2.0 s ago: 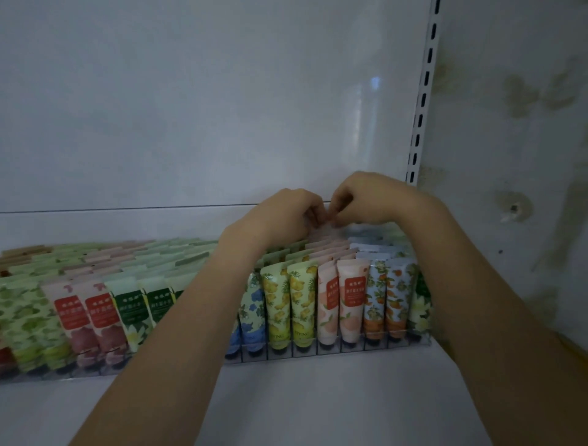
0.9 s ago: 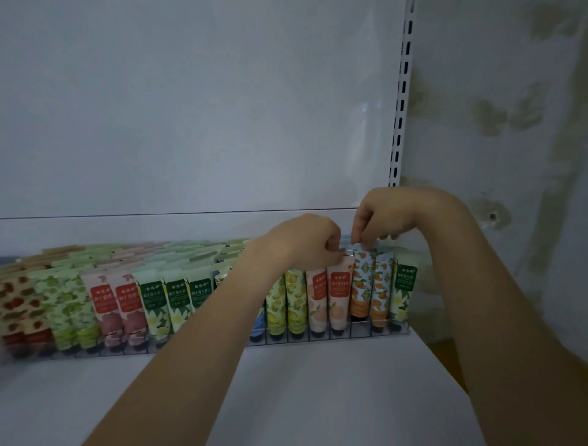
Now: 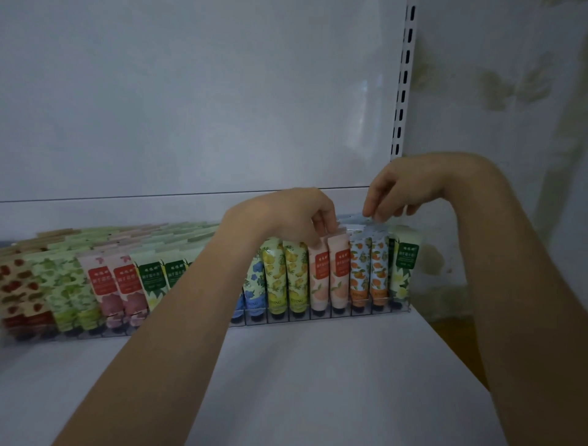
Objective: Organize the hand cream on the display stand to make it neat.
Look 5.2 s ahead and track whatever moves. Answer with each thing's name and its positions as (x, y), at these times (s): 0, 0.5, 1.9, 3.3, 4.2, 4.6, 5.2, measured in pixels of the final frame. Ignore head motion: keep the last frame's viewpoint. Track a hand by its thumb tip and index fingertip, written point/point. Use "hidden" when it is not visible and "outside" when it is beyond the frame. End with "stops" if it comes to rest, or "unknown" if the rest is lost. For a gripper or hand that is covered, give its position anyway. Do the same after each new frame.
left hand: (323, 244)/(334, 231) (354, 229)/(358, 226) (330, 219)/(342, 223) (318, 216)/(331, 220) (322, 213)/(344, 218) (314, 212)/(329, 212) (312, 212)/(327, 217)
right hand: (372, 222)/(364, 217) (376, 237)/(369, 231) (355, 225)/(352, 223) (347, 222)/(341, 222) (360, 222)/(358, 221) (345, 203)/(336, 205) (346, 209)/(336, 214)

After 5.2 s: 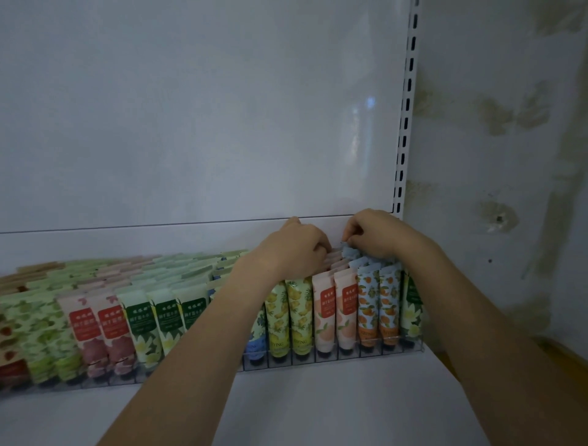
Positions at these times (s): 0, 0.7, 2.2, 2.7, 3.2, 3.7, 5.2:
left hand: (316, 242)/(331, 246) (320, 242)/(333, 245) (354, 232)/(366, 240) (349, 232)/(362, 239) (354, 237)/(374, 245) (359, 238)/(377, 245) (391, 260)/(388, 260)
right hand: (350, 237)/(340, 243) (371, 228)/(355, 234) (384, 243)/(377, 244) (385, 232)/(374, 232) (399, 234)/(383, 239) (398, 248)/(392, 246) (417, 264)/(409, 258)

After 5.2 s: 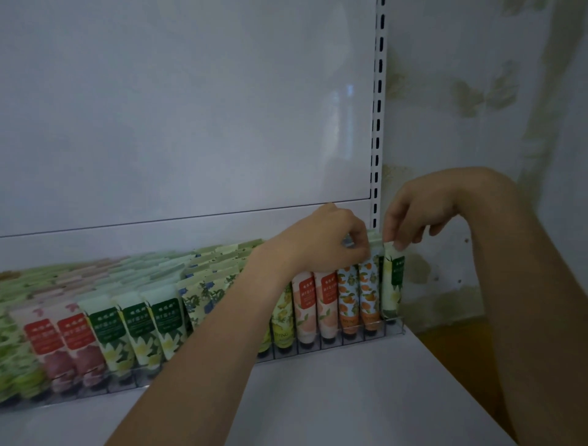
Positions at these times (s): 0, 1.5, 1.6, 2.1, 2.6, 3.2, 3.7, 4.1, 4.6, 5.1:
left hand: (369, 246)/(366, 247) (355, 255)/(351, 246) (355, 255)/(352, 248) (344, 250)/(339, 248) (327, 267)/(328, 256) (311, 267)/(318, 258) (300, 270)/(303, 260) (292, 272)/(297, 260) (293, 271)/(298, 259) (286, 271)/(294, 262)
right hand: (395, 249)/(386, 244) (377, 251)/(370, 248) (376, 250)/(371, 249) (360, 238)/(354, 232) (330, 258)/(329, 253) (322, 262)/(325, 257) (316, 242)/(312, 240) (309, 256)/(317, 249) (333, 244)/(333, 240) (331, 252)/(336, 248)

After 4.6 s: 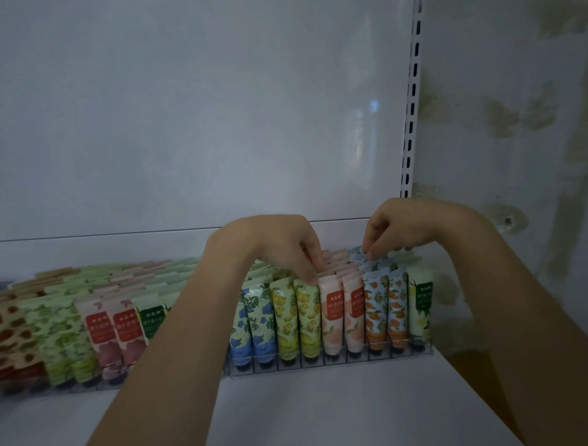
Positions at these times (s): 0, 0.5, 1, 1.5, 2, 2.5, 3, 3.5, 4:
left hand: (323, 283)/(328, 272) (317, 282)/(325, 274) (315, 280)/(325, 274) (302, 281)/(306, 271) (271, 289)/(275, 276) (264, 274)/(273, 272) (288, 242)/(302, 247) (360, 242)/(363, 246) (364, 257)/(367, 259)
right hand: (362, 259)/(363, 255) (360, 267)/(365, 263) (325, 265)/(324, 263) (297, 279)/(301, 276) (276, 276)/(287, 277) (278, 268)/(289, 272) (366, 247)/(365, 245) (377, 254)/(375, 252) (379, 261)/(378, 258)

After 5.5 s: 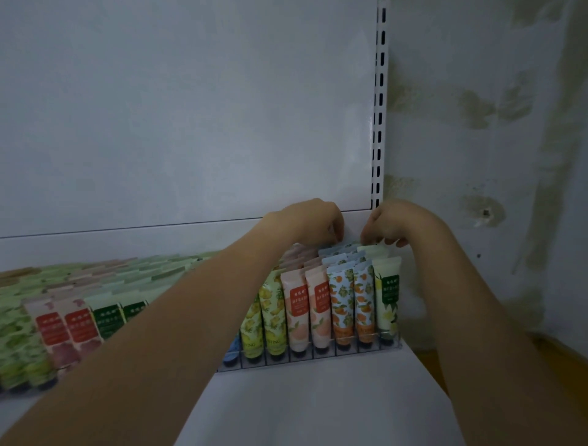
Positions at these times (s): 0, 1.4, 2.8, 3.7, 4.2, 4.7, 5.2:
left hand: (337, 236)/(340, 236) (325, 244)/(331, 244) (123, 249)/(139, 249) (101, 390)/(127, 375) (217, 311)/(244, 284) (219, 291)/(240, 271) (228, 308)/(250, 290)
right hand: (361, 242)/(368, 238) (341, 250)/(351, 243) (216, 236)/(222, 245) (313, 300)/(319, 290) (360, 261)/(357, 247) (355, 261)/(350, 250) (385, 258)/(382, 251)

